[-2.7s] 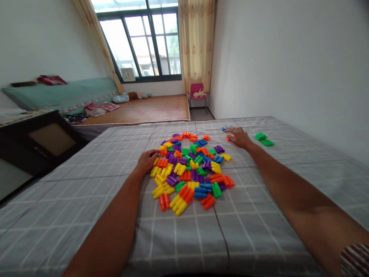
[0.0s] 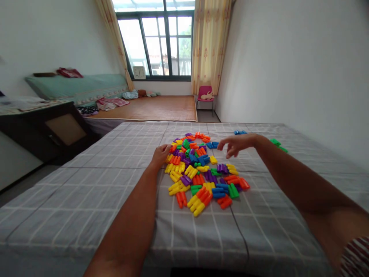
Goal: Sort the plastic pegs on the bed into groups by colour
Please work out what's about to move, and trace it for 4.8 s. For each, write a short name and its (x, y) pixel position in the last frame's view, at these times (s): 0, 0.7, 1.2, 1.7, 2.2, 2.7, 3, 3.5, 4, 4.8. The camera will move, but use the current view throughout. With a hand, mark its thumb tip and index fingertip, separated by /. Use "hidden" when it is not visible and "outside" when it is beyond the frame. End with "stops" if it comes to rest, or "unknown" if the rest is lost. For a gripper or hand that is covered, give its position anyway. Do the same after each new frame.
orange plastic peg: hidden (207, 139) (199, 135) (219, 143) (232, 154) (232, 156) (240, 139) stops
blue plastic peg: (213, 145) (213, 143) (221, 147) stops
right hand: (227, 159)/(217, 150) (211, 149)/(207, 141) (202, 139)/(198, 132) (216, 139)/(215, 141) (229, 150)/(227, 145) (233, 162)/(227, 154) (237, 144)/(238, 140) (238, 142)/(239, 138) (232, 138)/(233, 132) (207, 140)/(203, 137)

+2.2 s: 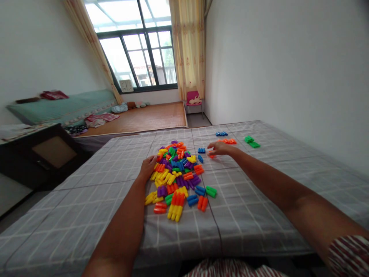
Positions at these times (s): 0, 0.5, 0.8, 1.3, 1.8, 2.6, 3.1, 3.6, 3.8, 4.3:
orange plastic peg: (212, 155) (212, 157) (218, 141) stops
orange plastic peg: hidden hidden hidden hidden (180, 146) (187, 146) (200, 151) (200, 151) (197, 151) (221, 133)
right hand: (210, 153)/(208, 148) (214, 163)/(209, 156) (216, 146)/(218, 142) (219, 144)/(220, 139) (213, 140)/(214, 135) (191, 146)/(188, 143) (199, 147)/(198, 146) (200, 143)/(198, 143) (194, 154)/(197, 149) (221, 137)/(217, 130)

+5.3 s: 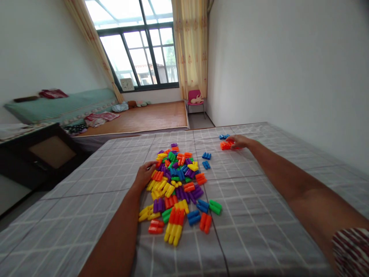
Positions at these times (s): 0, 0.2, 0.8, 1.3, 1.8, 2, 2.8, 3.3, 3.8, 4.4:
orange plastic peg: hidden hidden (188, 156) (189, 154) (195, 154) (199, 154) (240, 138) (238, 143) (238, 146) (238, 146)
right hand: (231, 149)/(225, 143) (232, 150)/(226, 144) (188, 154)/(185, 153) (190, 157)/(192, 155) (197, 156)/(192, 154) (199, 154)/(195, 149) (241, 141)/(236, 136) (240, 146)/(234, 140) (238, 145)/(231, 138) (197, 159)/(193, 156)

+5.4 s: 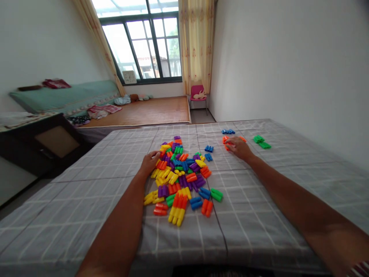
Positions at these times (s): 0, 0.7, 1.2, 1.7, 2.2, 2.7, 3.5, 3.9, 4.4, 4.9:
orange plastic peg: (184, 157) (190, 151) (214, 151) (237, 139) (234, 147) stops
orange plastic peg: hidden hidden hidden hidden hidden hidden (157, 153) (156, 155) (160, 152) (225, 141)
yellow plastic peg: (201, 163) (201, 163) (201, 163) (201, 163) (201, 163) (201, 162) (179, 157) hidden hidden hidden
left hand: (160, 153)/(162, 153) (167, 157)/(170, 156) (167, 158)/(171, 155) (167, 158)/(170, 156) (165, 156)/(168, 155) (167, 157)/(168, 154) (148, 158)/(153, 153) (160, 156)/(158, 154) (159, 150)/(161, 147) (153, 149)/(154, 147)
right hand: (226, 146)/(224, 145) (193, 151)/(190, 149) (217, 148)/(215, 145) (237, 143)/(233, 137) (238, 149)/(236, 146) (202, 166)/(197, 157) (177, 166)/(174, 161) (174, 155)/(171, 155) (166, 157)/(158, 151) (224, 147)/(221, 139)

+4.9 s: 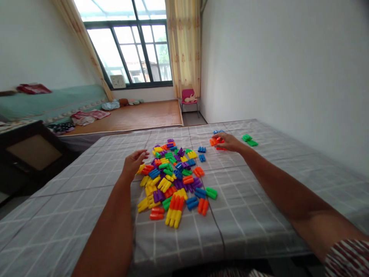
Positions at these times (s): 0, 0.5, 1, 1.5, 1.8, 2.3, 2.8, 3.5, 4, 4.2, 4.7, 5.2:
orange plastic peg: (217, 141) (233, 147) (231, 146) (231, 145) (230, 146) (229, 149) (229, 149) hidden hidden hidden hidden hidden
orange plastic peg: (148, 169) (148, 169) (148, 169) (148, 169) (148, 169) (148, 169) (183, 161) (222, 152) stops
left hand: (147, 153)/(147, 152) (147, 156)/(147, 154) (144, 156)/(144, 153) (139, 154)/(140, 152) (147, 166)/(147, 165) (146, 164)/(151, 158) (145, 164)/(149, 161) stops
right hand: (216, 147)/(212, 140) (233, 151)/(232, 146) (229, 148)/(232, 146) (229, 147)/(231, 146) (227, 147)/(228, 146) (185, 158)/(182, 156) unknown

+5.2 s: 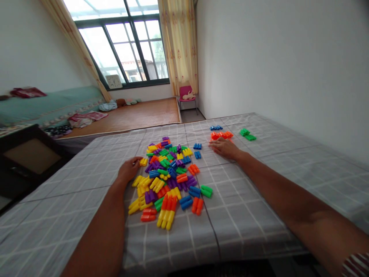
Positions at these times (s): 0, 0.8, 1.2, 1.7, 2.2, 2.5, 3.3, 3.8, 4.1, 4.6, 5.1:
orange plastic peg: (194, 169) (193, 171) (200, 163) (206, 163) (232, 138) (230, 141) hidden hidden hidden hidden hidden
orange plastic peg: (170, 203) (170, 203) (170, 203) (170, 203) (170, 203) (170, 203) (171, 206) (184, 159) (187, 163) (193, 170) (193, 170)
yellow plastic peg: hidden hidden hidden hidden hidden hidden hidden hidden hidden (180, 160) (229, 158)
left hand: (139, 161)/(142, 159) (177, 178)/(181, 173) (155, 158)/(156, 158) (158, 160)/(159, 159) (158, 160)/(159, 159) (158, 160)/(159, 159) (145, 158)/(149, 156) (150, 158)/(155, 155) (154, 160)/(159, 158) (150, 160)/(154, 157) (150, 159)/(154, 157)
right hand: (214, 149)/(210, 147) (200, 175)/(192, 169) (203, 167)/(199, 160) (206, 161)/(206, 158) (230, 137)/(234, 138) (231, 136)/(235, 138) (176, 214)/(162, 209) (182, 165)/(174, 162) (167, 178)/(159, 176) (183, 160)/(181, 158) (229, 155)/(231, 156)

